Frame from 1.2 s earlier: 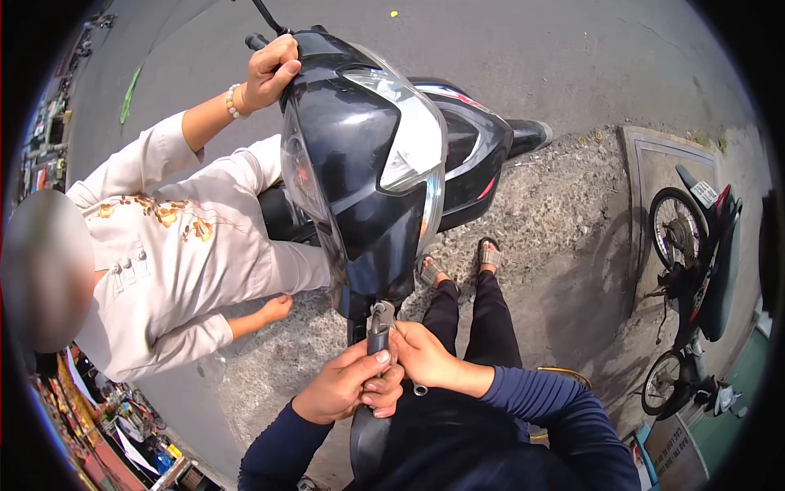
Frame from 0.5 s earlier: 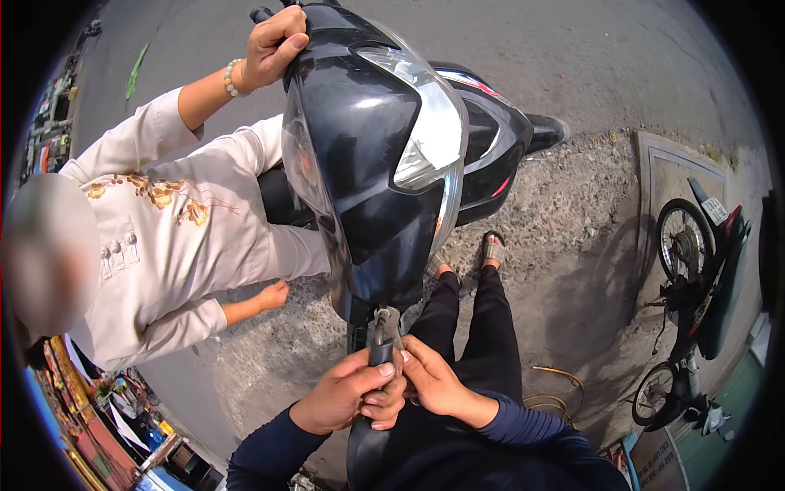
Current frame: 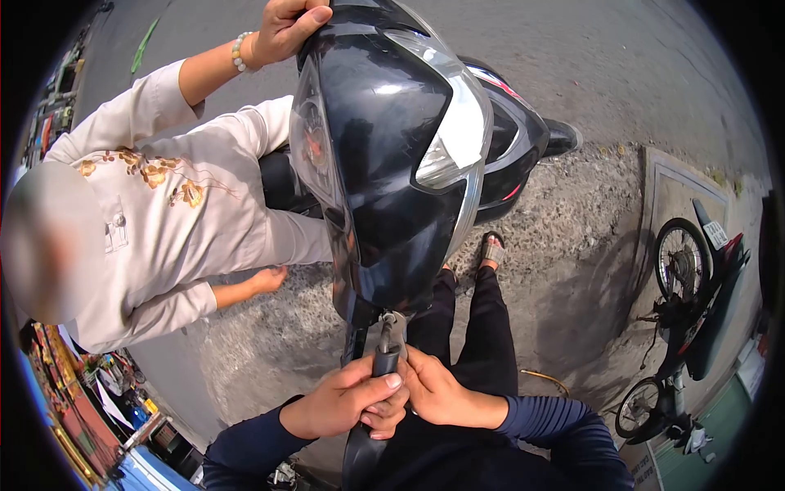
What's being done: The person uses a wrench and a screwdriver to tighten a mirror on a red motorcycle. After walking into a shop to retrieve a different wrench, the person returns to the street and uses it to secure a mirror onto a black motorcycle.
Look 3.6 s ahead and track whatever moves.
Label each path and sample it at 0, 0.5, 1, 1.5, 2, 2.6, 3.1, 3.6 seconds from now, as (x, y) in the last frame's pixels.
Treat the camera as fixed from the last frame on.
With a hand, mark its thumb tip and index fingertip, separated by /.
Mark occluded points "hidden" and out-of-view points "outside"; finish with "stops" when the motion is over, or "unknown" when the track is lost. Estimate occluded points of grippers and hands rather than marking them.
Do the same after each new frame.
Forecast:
silver combination wrench: (400, 356) (399, 351) (438, 355) (433, 342) (435, 337) (410, 351) (366, 333) (412, 332)
left hand: (398, 381)/(404, 386) (391, 375)/(402, 380) (380, 356)/(404, 361) (391, 343)/(401, 350) (404, 337)/(388, 346) (369, 370)/(371, 340) (394, 347)/(374, 336) (394, 365)/(372, 338)
right hand: (395, 362)/(390, 366) (392, 360)/(387, 370) (399, 374)/(403, 347) (398, 366)/(396, 342) (396, 355)/(397, 325) (399, 378)/(392, 352) (387, 370)/(374, 342) (388, 362)/(385, 336)

